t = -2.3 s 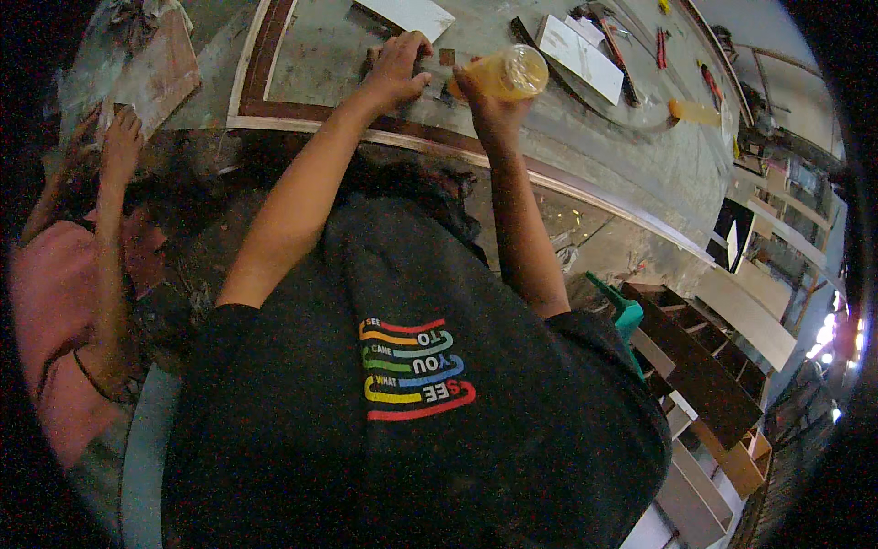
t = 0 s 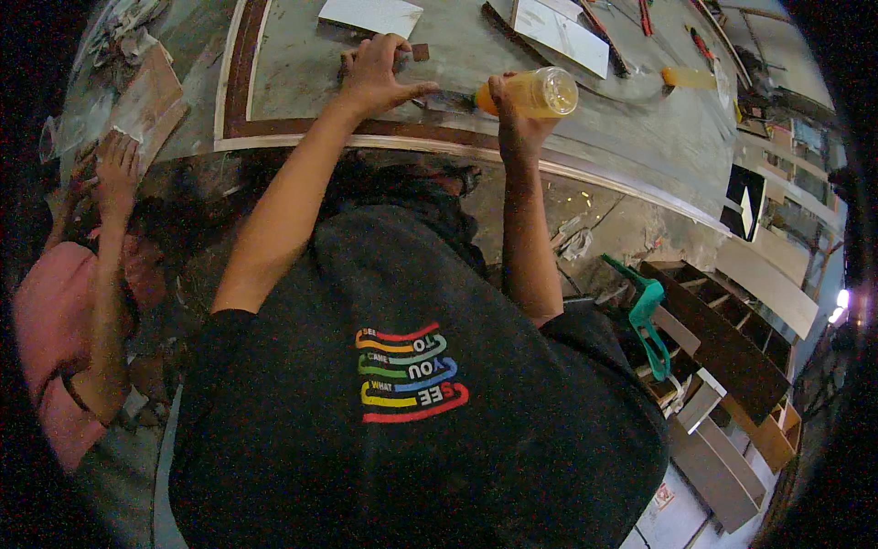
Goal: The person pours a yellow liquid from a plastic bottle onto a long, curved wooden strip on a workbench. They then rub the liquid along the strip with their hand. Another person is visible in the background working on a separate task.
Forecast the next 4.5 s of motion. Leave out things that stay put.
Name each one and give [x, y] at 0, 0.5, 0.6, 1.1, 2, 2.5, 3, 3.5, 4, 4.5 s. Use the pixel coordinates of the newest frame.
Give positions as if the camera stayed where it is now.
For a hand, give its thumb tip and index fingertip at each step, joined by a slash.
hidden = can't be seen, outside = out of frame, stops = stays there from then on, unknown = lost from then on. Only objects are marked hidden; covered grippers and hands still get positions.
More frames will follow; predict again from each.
plastic bottle of yellow liquid with green cap: [530, 93] [540, 100] [548, 98] [492, 81] [449, 47] [523, 74] [443, 63] [495, 68] [462, 72] [514, 89]
left hand: [432, 92]/[407, 47] [430, 85]/[408, 47] [431, 80]/[407, 47] [430, 73]/[407, 45] [417, 62]/[405, 47] [419, 61]/[403, 49] [412, 59]/[400, 46] [418, 60]/[404, 49] [412, 63]/[402, 53] [409, 68]/[400, 61]
right hand: [492, 81]/[520, 73] [503, 80]/[529, 73] [519, 76]/[544, 72] [445, 80]/[472, 66] [405, 65]/[422, 46] [536, 61]/[528, 46] [398, 72]/[420, 50] [446, 69]/[468, 60] [413, 70]/[429, 67] [460, 74]/[509, 59]

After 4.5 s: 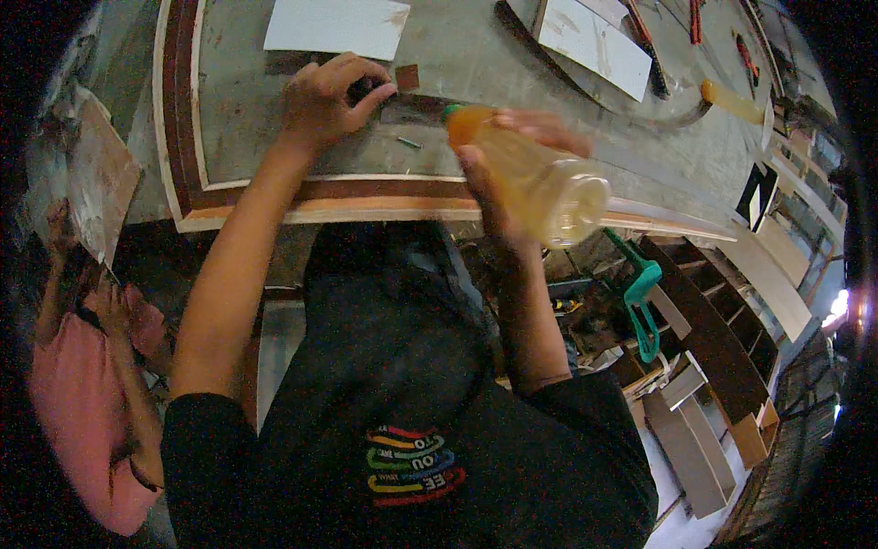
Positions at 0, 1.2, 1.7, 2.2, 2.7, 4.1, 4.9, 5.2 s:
plastic bottle of yellow liquid with green cap: [528, 176] [430, 179] [426, 196] [457, 171] [558, 117] [531, 134] [534, 145] [642, 278]
long thin dark wooden strip: [604, 158] [604, 158] [604, 158] [604, 158] [474, 127] [481, 109] [639, 174] [577, 161]
left hand: [392, 90]/[380, 80] [386, 93]/[378, 88] [387, 93]/[378, 88] [387, 95]/[378, 88] [388, 92]/[377, 85] [389, 95]/[381, 78] [456, 212]/[475, 118] [501, 229]/[530, 166]
right hand: [456, 145]/[528, 122] [365, 177]/[405, 154] [375, 200]/[401, 189] [416, 187]/[461, 142] [627, 117]/[593, 89] [541, 148]/[560, 101] [623, 143]/[581, 112] [710, 322]/[711, 267]

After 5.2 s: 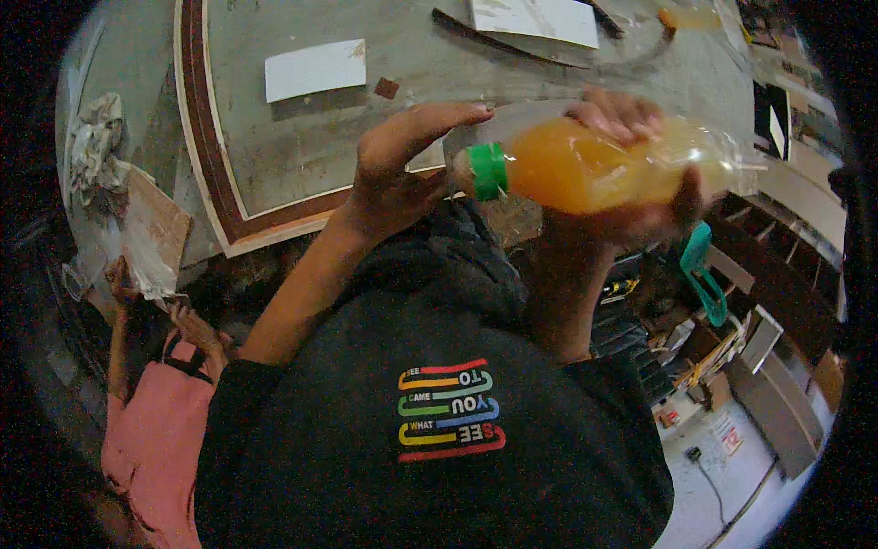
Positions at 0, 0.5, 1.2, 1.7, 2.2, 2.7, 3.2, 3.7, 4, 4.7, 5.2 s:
plastic bottle of yellow liquid with green cap: [606, 165] [657, 228] [667, 287] [664, 283] [655, 330] [661, 265] [660, 230] [659, 221] [662, 269] [664, 231] [644, 200]
long thin dark wooden strip: [549, 113] [615, 141] [618, 148] [632, 154] [620, 152] [616, 168] [615, 192] [610, 186] [597, 170] [603, 191] [584, 208]
left hand: [478, 175]/[475, 112] [489, 195]/[475, 99] [523, 186]/[530, 133] [525, 216]/[515, 135] [503, 172]/[498, 120] [506, 209]/[481, 106] [470, 251]/[418, 101] [504, 253]/[489, 133] [512, 245]/[488, 137] [528, 278]/[463, 117] [498, 287]/[446, 118]
right hand: [703, 187]/[665, 125] [695, 275]/[714, 209] [704, 335]/[736, 276] [673, 313]/[705, 259] [679, 342]/[717, 291] [657, 290]/[693, 238] [678, 245]/[693, 196] [720, 251]/[715, 206] [673, 296]/[702, 241] [714, 266]/[721, 219] [684, 209]/[679, 165]

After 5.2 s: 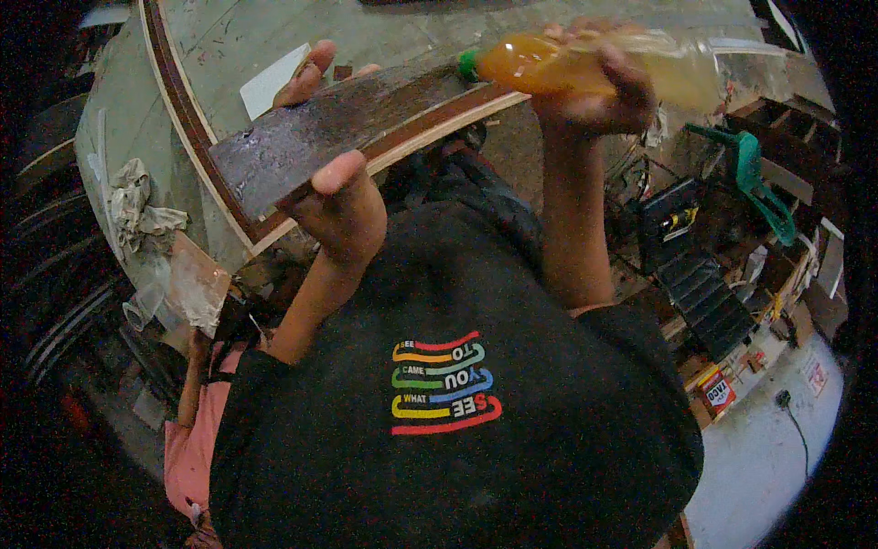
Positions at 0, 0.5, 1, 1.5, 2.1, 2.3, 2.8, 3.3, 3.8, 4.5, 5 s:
plastic bottle of yellow liquid with green cap: [593, 69] [580, 90] [568, 63] [553, 73] [530, 67] [501, 46] [482, 37] [477, 42] [483, 34] [467, 40] [492, 25]
long thin dark wooden strip: [446, 77] [444, 50] [401, 55] [401, 42] [384, 52] [391, 66] [406, 64] [395, 66] [403, 40] stops
left hand: [342, 171]/[300, 71] [364, 142]/[333, 71] [342, 121]/[326, 73] [350, 115]/[331, 59] [342, 115]/[315, 65] [320, 111]/[299, 70] [323, 121]/[305, 100] [316, 126]/[272, 99] [318, 130]/[300, 103] [323, 125]/[309, 98] [321, 129]/[310, 105]
right hand: [639, 57]/[615, 17] [646, 128]/[635, 65] [561, 75]/[561, 36] [513, 84]/[536, 12] [462, 93]/[510, 5] [434, 59]/[474, 22] [434, 40]/[480, 17] [428, 52]/[459, 28] [455, 39]/[469, 14] [395, 65]/[412, 59] [427, 42]/[446, 46]

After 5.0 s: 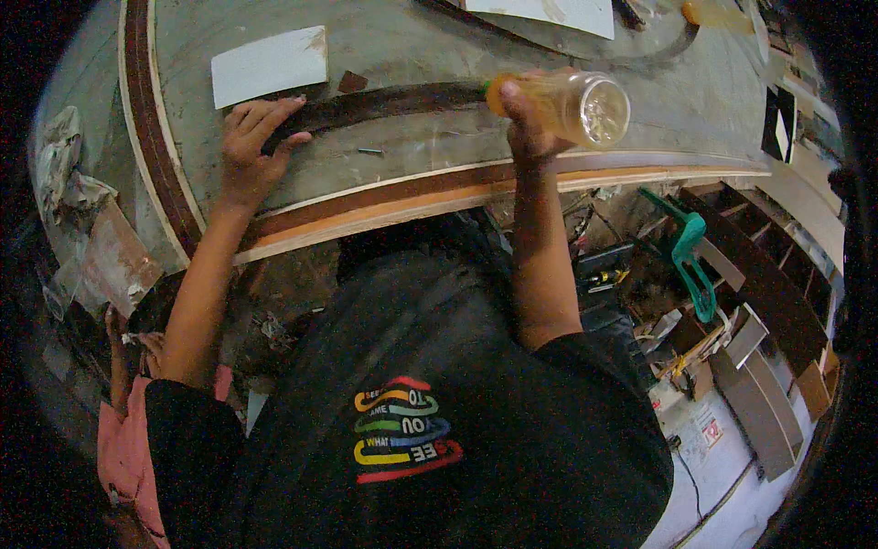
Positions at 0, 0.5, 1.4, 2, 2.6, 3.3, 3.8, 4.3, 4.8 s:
plastic bottle of yellow liquid with green cap: [562, 106] [538, 96] [566, 108] [614, 117] [672, 144] [651, 110] [581, 91] [473, 116] [637, 115]
left hand: [304, 134]/[300, 100] [305, 133]/[296, 101] [302, 129]/[295, 97] [298, 129]/[291, 99] [294, 128]/[283, 100] [294, 131]/[285, 102] [292, 133]/[282, 104] [291, 133]/[279, 105] [297, 130]/[289, 101]
right hand: [482, 88]/[497, 97] [482, 75]/[488, 88] [527, 76]/[534, 84] [573, 81]/[581, 96] [708, 163]/[697, 140] [604, 89]/[626, 92] [532, 74]/[550, 79] [439, 102]/[488, 76] [591, 95]/[601, 102]

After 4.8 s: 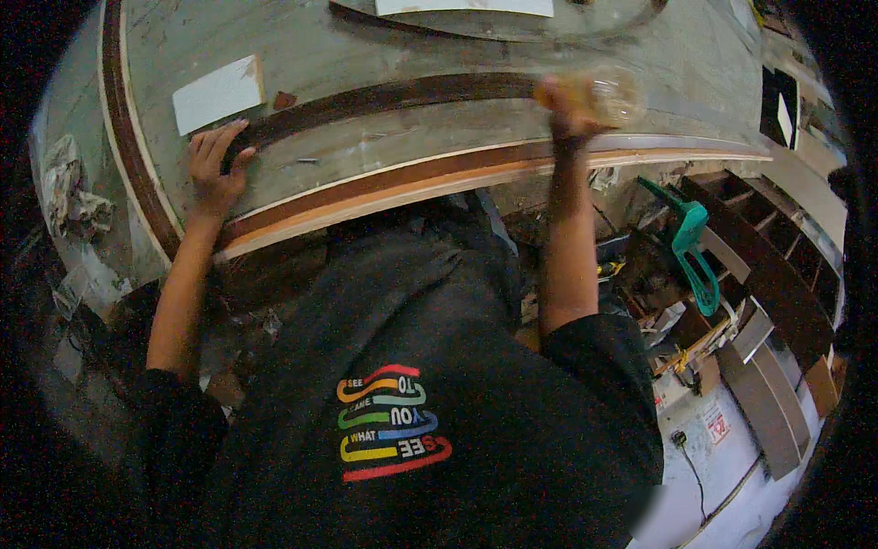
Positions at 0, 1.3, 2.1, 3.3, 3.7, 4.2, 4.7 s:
plastic bottle of yellow liquid with green cap: [593, 96] [632, 95] [671, 104] [659, 88] [567, 82] [688, 100] [625, 121]
left hand: [252, 145]/[242, 121] [241, 146]/[232, 122] [233, 146]/[224, 125] [231, 146]/[224, 125] [228, 146]/[222, 124] [247, 136]/[235, 117] [257, 138]/[225, 112]
right hand: [540, 80]/[553, 86] [600, 95]/[614, 88] [636, 79]/[641, 86] [641, 66]/[653, 74] [525, 64]/[545, 61] [680, 87]/[679, 84] [659, 126]/[635, 97]

